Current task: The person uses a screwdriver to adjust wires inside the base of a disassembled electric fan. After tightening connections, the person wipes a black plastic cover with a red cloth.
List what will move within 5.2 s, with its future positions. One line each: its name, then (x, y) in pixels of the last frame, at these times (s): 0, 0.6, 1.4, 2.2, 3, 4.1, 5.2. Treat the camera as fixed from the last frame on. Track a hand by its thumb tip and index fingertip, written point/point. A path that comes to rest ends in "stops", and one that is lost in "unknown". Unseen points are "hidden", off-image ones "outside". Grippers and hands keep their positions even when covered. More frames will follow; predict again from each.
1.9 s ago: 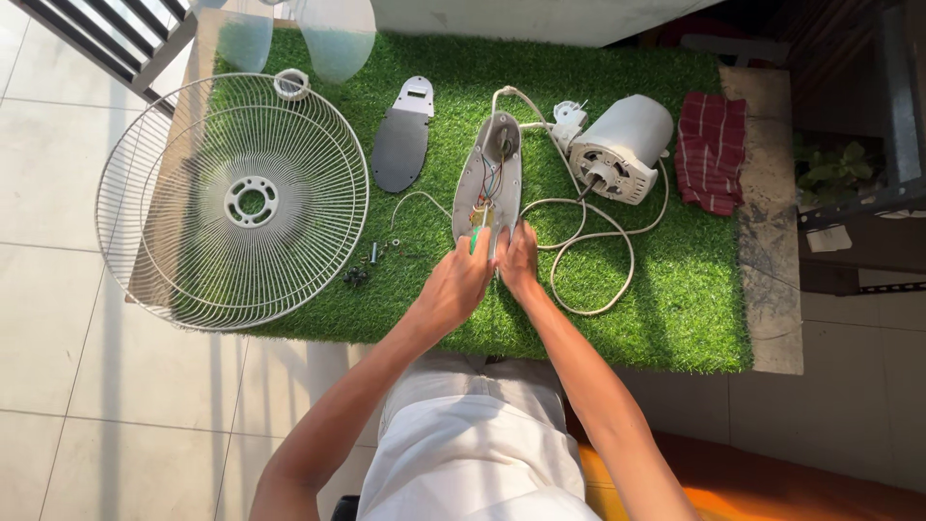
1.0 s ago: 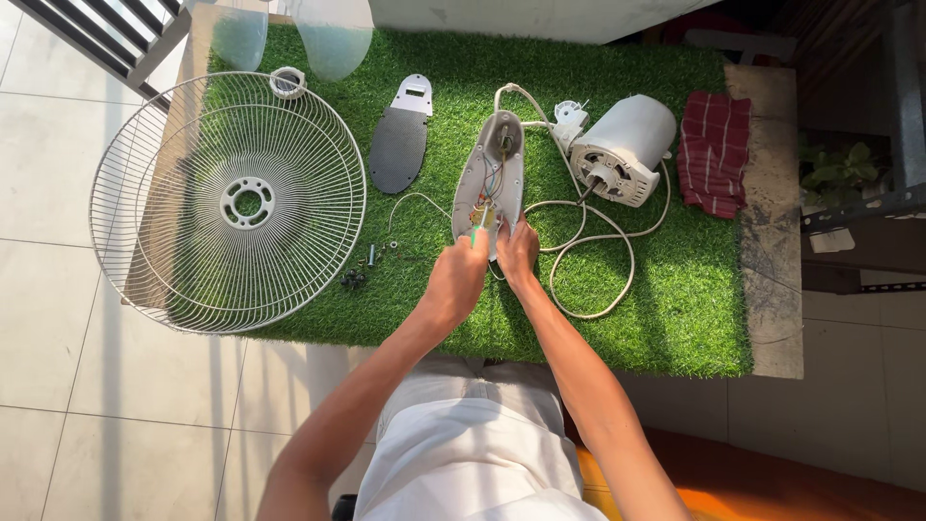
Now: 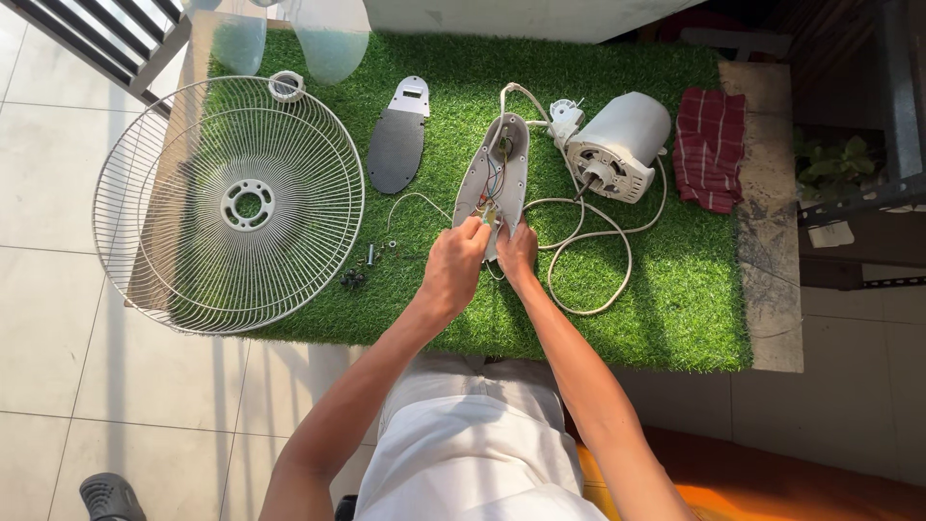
green-handled screwdriver: (480, 221) (478, 216) hidden (405, 237) (441, 236) (436, 246) (440, 246)
white fan base housing: (493, 182) (493, 182) (495, 182) (517, 196) (494, 200) (455, 184) (490, 202)
left hand: (472, 249)/(480, 238) (485, 236)/(473, 238) (475, 247)/(474, 240) (401, 272)/(397, 249) (439, 263)/(437, 247) (445, 271)/(435, 254) (415, 249)/(415, 239)
right hand: (502, 220)/(505, 218) (504, 220)/(504, 219) (505, 219)/(506, 219) (540, 223)/(540, 218) (522, 249)/(529, 228) (475, 205)/(487, 183) (520, 240)/(528, 228)

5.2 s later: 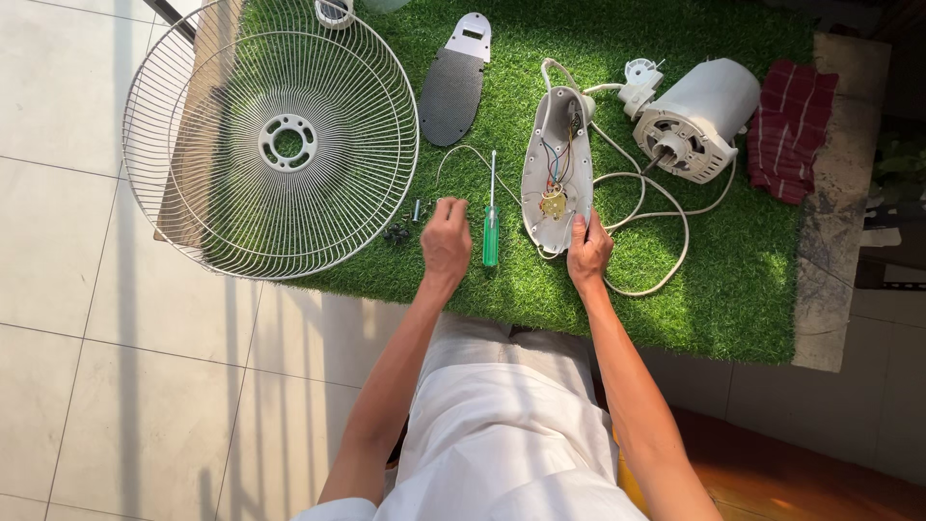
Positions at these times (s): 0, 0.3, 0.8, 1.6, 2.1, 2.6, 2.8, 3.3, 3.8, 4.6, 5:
white fan base housing: (557, 172) (556, 172) (551, 170) (545, 165) (543, 163) (528, 151) (531, 154) (525, 113) stops
black plastic cover: (450, 98) (450, 98) (450, 98) (459, 83) (474, 86) (450, 130) (463, 148) (571, 129) (589, 122) (577, 122) (573, 123)
thin white pull cord: (482, 158) (482, 158) (482, 158) (482, 158) (482, 158) (514, 188) (527, 200) (560, 233) (557, 239) (615, 296) (609, 288)
left hand: (463, 213)/(464, 202) (435, 216)/(445, 195) (468, 177)/(462, 160) (464, 120)/(433, 74) (465, 121)/(450, 92) (457, 166)/(434, 149) (471, 179)/(444, 162) (553, 156)/(545, 136) (564, 147)/(558, 123) (553, 145)/(550, 123) (549, 145)/(546, 124)
right hand: (578, 216)/(584, 202) (576, 215)/(586, 203) (572, 215)/(583, 201) (565, 214)/(577, 197) (565, 218)/(575, 198) (541, 237)/(579, 220) (548, 237)/(562, 232) (597, 240)/(589, 232) (596, 270)/(588, 267) (583, 252)/(595, 232) (595, 233)/(595, 229)

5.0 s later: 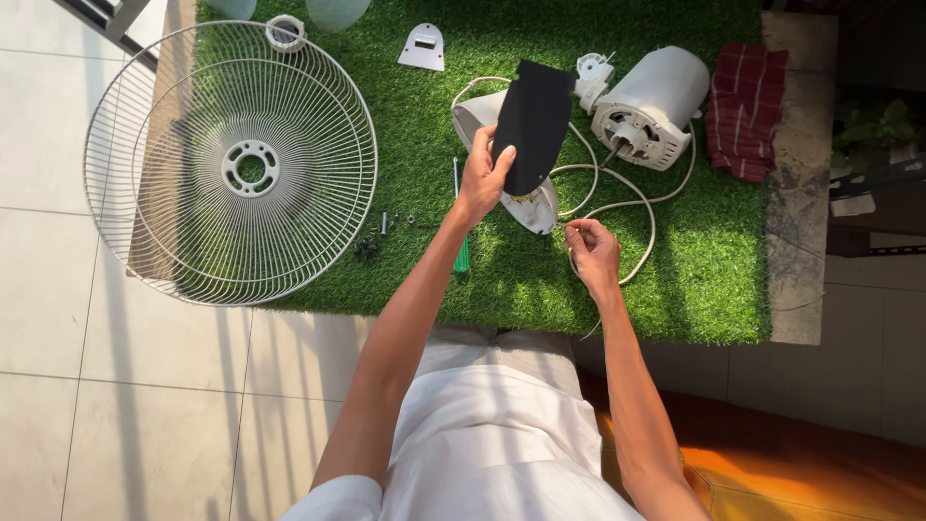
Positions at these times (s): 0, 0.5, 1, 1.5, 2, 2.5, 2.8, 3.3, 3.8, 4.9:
black plastic cover: (532, 126) (501, 124) (519, 128) (532, 133) (558, 164) (533, 177) (541, 184) (556, 190) (548, 197) (600, 219)
red checked cloth: (744, 111) (744, 111) (743, 98) (748, 109) (706, 183) (677, 185) (631, 189) (572, 214) (633, 212) (649, 230)
left hand: (512, 149)/(507, 129) (493, 153)/(480, 136) (512, 159)/(501, 138) (522, 161)/(511, 144) (544, 193)/(534, 170) (521, 207)/(511, 184) (527, 213)/(519, 194) (533, 229)/(531, 197) (528, 216)/(536, 188) (589, 287)/(597, 221)
right hand: (567, 230)/(567, 226) (644, 194)/(643, 194) (710, 106)/(737, 91) (757, 106)/(749, 103) (735, 166)/(760, 145) (730, 198)/(713, 168) (653, 223)/(637, 197) (564, 223)/(601, 193) (635, 220)/(656, 197) (618, 263)/(625, 221)

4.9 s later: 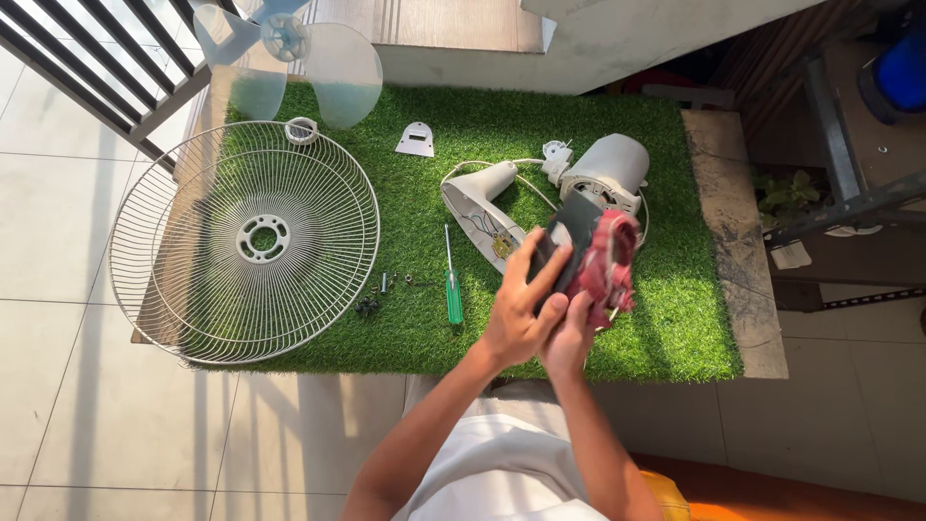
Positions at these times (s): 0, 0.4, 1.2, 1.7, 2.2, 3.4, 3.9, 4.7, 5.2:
black plastic cover: (566, 253) (574, 273) (559, 271) (514, 235) (536, 322) (548, 279) (530, 320) (517, 280) (518, 311)
red checked cloth: (609, 268) (633, 250) (577, 268) (505, 306) (553, 253) (575, 281) (557, 250) (514, 274) (534, 272)
left hand: (563, 299)/(563, 249) (577, 328)/(580, 280) (549, 315)/(554, 262) (479, 283)/(510, 244) (515, 298)/(538, 271) (537, 290)/(547, 246) (504, 294)/(544, 289) (472, 279)/(506, 264) (528, 296)/(532, 275)
right hand: (588, 293)/(589, 262) (643, 263)/(601, 234) (552, 292)/(557, 269) (485, 328)/(494, 281) (519, 285)/(547, 235) (581, 305)/(573, 271) (535, 277)/(549, 233) (500, 305)/(505, 259) (509, 303)/(527, 256)

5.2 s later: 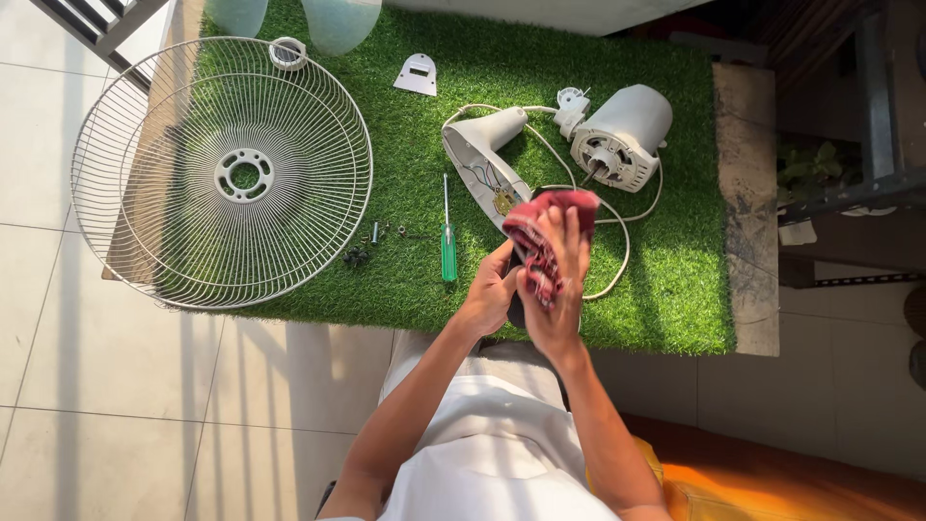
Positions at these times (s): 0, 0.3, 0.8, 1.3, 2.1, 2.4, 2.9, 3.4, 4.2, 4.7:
black plastic cover: (522, 275) (536, 273) (532, 253) (527, 230) (534, 223) (527, 213) (523, 206) (544, 194) (499, 188) (490, 189)
red checked cloth: (547, 237) (575, 226) (523, 239) (509, 256) (538, 254) (519, 260) (510, 264) (556, 242) (529, 278) (514, 283)
left hand: (536, 260)/(542, 237) (535, 260)/(552, 248) (494, 252)/(528, 242) (509, 267)/(535, 222) (499, 242)/(534, 228) (486, 247)/(525, 234) (478, 233)/(518, 210) (505, 240)/(548, 217) (467, 206)/(489, 146) (436, 194)/(504, 146)
right hand: (517, 269)/(541, 218) (544, 251)/(568, 204) (497, 277)/(520, 225) (490, 292)/(507, 244) (511, 283)/(530, 245) (501, 286)/(533, 244) (489, 295)/(515, 249) (524, 267)/(558, 224) (505, 307)/(523, 269) (499, 314)/(509, 277)

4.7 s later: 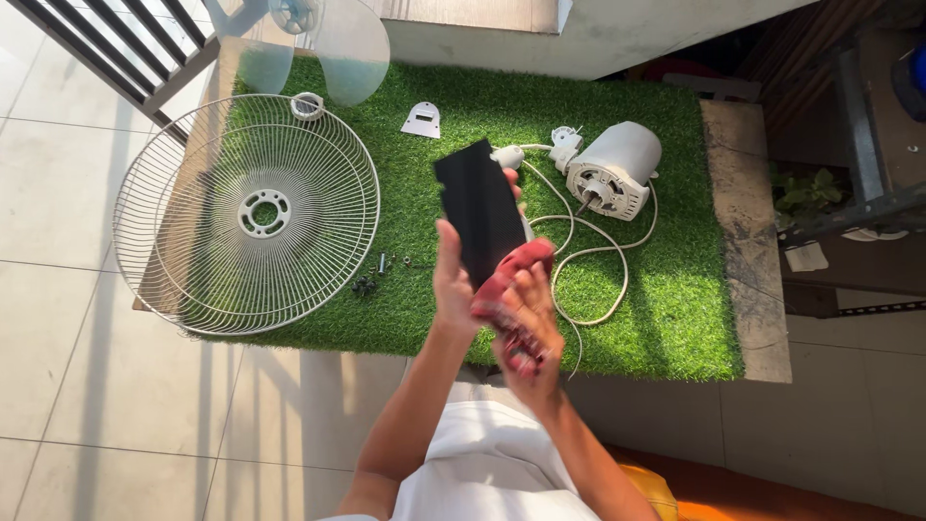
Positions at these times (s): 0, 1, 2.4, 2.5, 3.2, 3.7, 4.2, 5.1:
black plastic cover: (482, 211) (520, 267) (533, 270) (525, 254) (531, 263) (532, 268) (536, 285) (583, 324)
red checked cloth: (511, 300) (550, 268) (568, 258) (555, 265) (564, 256) (565, 261) (581, 270) (635, 330)
left hand: (433, 216)/(493, 174) (481, 258)/(534, 257) (504, 269)/(540, 257) (490, 267)/(527, 249) (504, 268)/(545, 252) (506, 283)/(548, 255) (517, 288)/(558, 261) (567, 333)/(602, 295)
right hand: (498, 331)/(505, 294) (531, 292)/(553, 250) (539, 286)/(574, 243) (527, 295)/(559, 249) (531, 282)/(572, 239) (532, 290)/(573, 247) (547, 295)/(594, 250) (591, 348)/(655, 302)

